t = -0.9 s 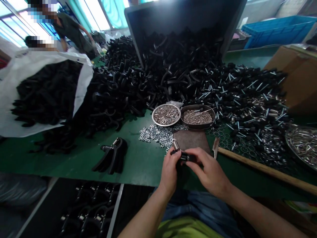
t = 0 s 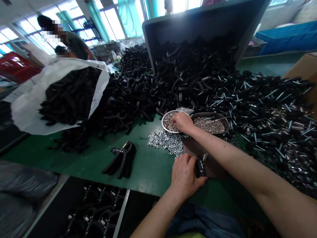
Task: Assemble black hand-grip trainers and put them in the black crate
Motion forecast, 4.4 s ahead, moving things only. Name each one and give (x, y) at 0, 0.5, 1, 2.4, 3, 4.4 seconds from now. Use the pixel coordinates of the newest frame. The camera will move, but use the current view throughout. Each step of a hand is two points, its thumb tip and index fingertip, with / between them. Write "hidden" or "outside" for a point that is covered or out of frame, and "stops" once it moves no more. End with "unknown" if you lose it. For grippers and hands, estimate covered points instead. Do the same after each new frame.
black grip handle with metal spring: (199, 168) (199, 167) (199, 169) (195, 173) (199, 165) (198, 164)
adjusting screw with black knob: (203, 175) (203, 173) (203, 174) (189, 158) (203, 170) (203, 171)
wooden-handled hammer: (284, 188) (284, 188) (284, 188) (284, 188) (284, 188) (268, 178)
left hand: (205, 178)/(198, 160) (204, 178)/(197, 161) (204, 177)/(198, 160) (186, 154)/(195, 159) (206, 175)/(201, 156) (205, 177)/(196, 160)
right hand: (174, 123)/(173, 124) (198, 152)/(200, 154) (199, 157)/(200, 159) (203, 161)/(203, 162) (206, 158)/(202, 159) (242, 168)/(236, 155)

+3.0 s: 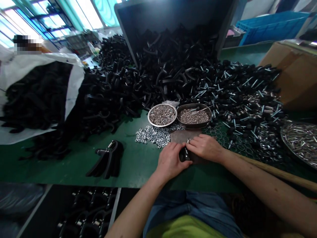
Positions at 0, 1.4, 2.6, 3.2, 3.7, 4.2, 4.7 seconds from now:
black grip handle with metal spring: (185, 155) (184, 154) (199, 166) (195, 184) (199, 186) (199, 189) (193, 172)
adjusting screw with black knob: (188, 159) (188, 159) hidden (205, 168) (209, 168) (207, 169) hidden
wooden-handled hammer: (256, 163) (241, 157) (256, 171) stops
black hooked grip handle: hidden hidden (112, 110) (176, 166) (175, 169) (180, 172) (179, 169)
left hand: (190, 163)/(186, 146) (190, 164)/(182, 150) (114, 112)/(114, 112) (197, 171)/(179, 153) (198, 175)/(177, 155) (200, 175)/(183, 156) (194, 176)/(181, 145)
right hand: (190, 148)/(187, 148) (222, 152)/(216, 141) (195, 148)/(194, 148) (193, 160)/(189, 162) (196, 160)/(191, 164) (195, 162)/(190, 166) (186, 160)/(183, 165)

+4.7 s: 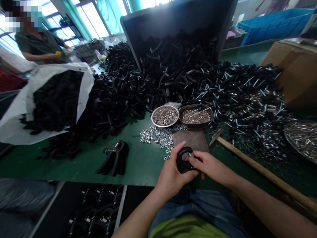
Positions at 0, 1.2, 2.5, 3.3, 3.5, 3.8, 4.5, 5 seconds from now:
black grip handle with metal spring: (195, 171) (196, 169) (196, 169) (196, 169) (197, 168) (196, 169) (195, 165) (183, 159)
adjusting screw with black knob: hidden (202, 156) (201, 156) (202, 157) (203, 157) (203, 157) (202, 150) (181, 147)
wooden-handled hammer: (255, 165) (255, 165) (255, 165) (253, 159) (253, 156) (236, 164) (262, 170) (265, 159)
black hooked grip handle: (182, 167) (182, 162) (182, 163) (184, 166) (186, 145) (184, 171) (186, 161) (197, 161)
left hand: (196, 173)/(183, 144) (158, 119)/(159, 119) (184, 153)/(183, 149) (190, 152)/(192, 150) (192, 156)/(193, 156) (192, 155)/(191, 153) (188, 159)/(190, 152) (202, 171)/(197, 156)
right hand: (188, 157)/(186, 163) (163, 119)/(164, 117) (188, 139)/(189, 141) (234, 153)/(239, 153) (232, 148)/(229, 141) (215, 153)/(205, 143) (238, 162)/(233, 152) (205, 118)/(206, 118)

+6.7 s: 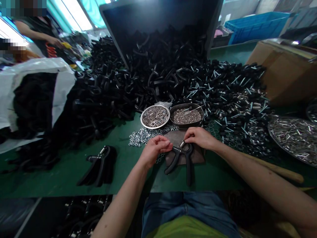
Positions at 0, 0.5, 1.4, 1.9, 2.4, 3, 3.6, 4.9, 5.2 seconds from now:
black grip handle with metal spring: (174, 161) (173, 165) (172, 167) (172, 168) (174, 168) (174, 168) (176, 161) (90, 172) (83, 171)
adjusting screw with black knob: (174, 149) hidden hidden hidden hidden hidden (171, 151) hidden (81, 160)
wooden-handled hammer: (249, 157) (249, 157) (246, 156) (236, 157) (232, 161) (233, 167) (239, 176) (229, 150) (241, 155)
black hooked grip handle: (189, 163) (189, 162) (189, 162) (189, 161) (191, 161) (191, 161) (190, 162) (104, 161) (102, 162)
left hand: (171, 142)/(168, 142) (184, 153)/(183, 152) (183, 153)/(183, 153) (182, 152)/(182, 152) (184, 151)/(183, 151) (183, 152)/(182, 149) (180, 162)/(174, 162) (103, 141)/(102, 142) (139, 115)/(143, 110)
right hand: (185, 141)/(184, 141) (185, 141)/(184, 142) (233, 152)/(226, 142) (218, 149)/(209, 134) (216, 148)/(206, 138) (218, 156)/(209, 145) (223, 168)/(210, 151) (229, 157)/(221, 146) (228, 150)/(224, 143)

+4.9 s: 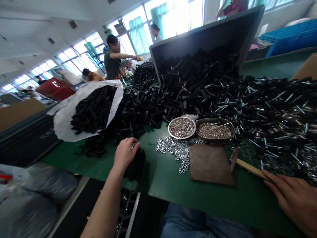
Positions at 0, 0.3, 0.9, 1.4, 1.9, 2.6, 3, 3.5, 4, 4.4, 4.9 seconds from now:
wooden-handled hammer: (272, 178) (294, 188) (294, 191) stops
black ribbed grip handle: hidden (167, 121) (157, 122) (155, 159) (178, 161) (193, 184) (195, 184) (206, 197) (211, 197) (207, 202) (201, 197)
silver coil spring: hidden hidden hidden (284, 114) (228, 164) (215, 180) (211, 177) (220, 170) (218, 171) (212, 173) (201, 167)
left hand: (140, 143)/(138, 144) (167, 125)/(171, 120) (156, 121)/(156, 119) (165, 159)/(164, 157) (173, 163)/(178, 158) (205, 179)/(198, 174) (206, 183)/(205, 181) (218, 188)/(212, 182) (229, 195)/(222, 186) (211, 182)/(216, 191) (194, 167)/(207, 179)
right hand: (272, 188)/(260, 171) (271, 179)/(265, 168) (294, 120)/(283, 118) (281, 115)/(283, 115) (230, 166)/(225, 158) (213, 182)/(210, 178) (212, 171)/(211, 175) (214, 172)/(216, 169) (211, 172)/(214, 173) (240, 157)/(239, 160) (234, 161)/(232, 158)

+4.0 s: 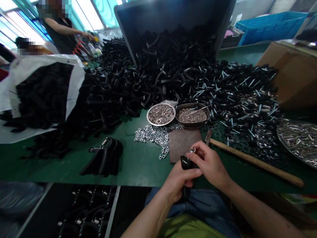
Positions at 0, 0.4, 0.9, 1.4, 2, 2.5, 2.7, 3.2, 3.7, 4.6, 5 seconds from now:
black ribbed grip handle: (186, 175) (182, 181) (177, 177) (176, 177) (176, 174) (183, 174) (182, 177) (178, 173) (177, 167) (175, 157) (174, 154)
silver coil spring: (193, 151) (187, 155) (179, 150) (178, 151) (175, 149) (182, 149) (183, 150) (179, 148) (170, 147) (175, 139) (176, 136)
adjusting screw with black knob: hidden hidden hidden hidden hidden hidden hidden (214, 122) (203, 139) (183, 156) (184, 152)
left hand: (201, 170)/(196, 164) (186, 162)/(191, 169) (172, 152)/(183, 160) (174, 153)/(182, 162) (174, 152)/(180, 159) (178, 149)/(188, 159) (186, 155)/(187, 162) (182, 155)/(182, 160) (171, 150)/(174, 153) unknown
right hand: (187, 154)/(189, 154) (212, 137)/(211, 139) (207, 140)/(206, 138) (219, 132)/(215, 130) (220, 139)/(217, 140) (191, 162)/(184, 148) (191, 164)/(182, 152) (211, 126)/(211, 123) (210, 141)/(204, 135) (182, 157)/(179, 150) (183, 146)/(182, 152)

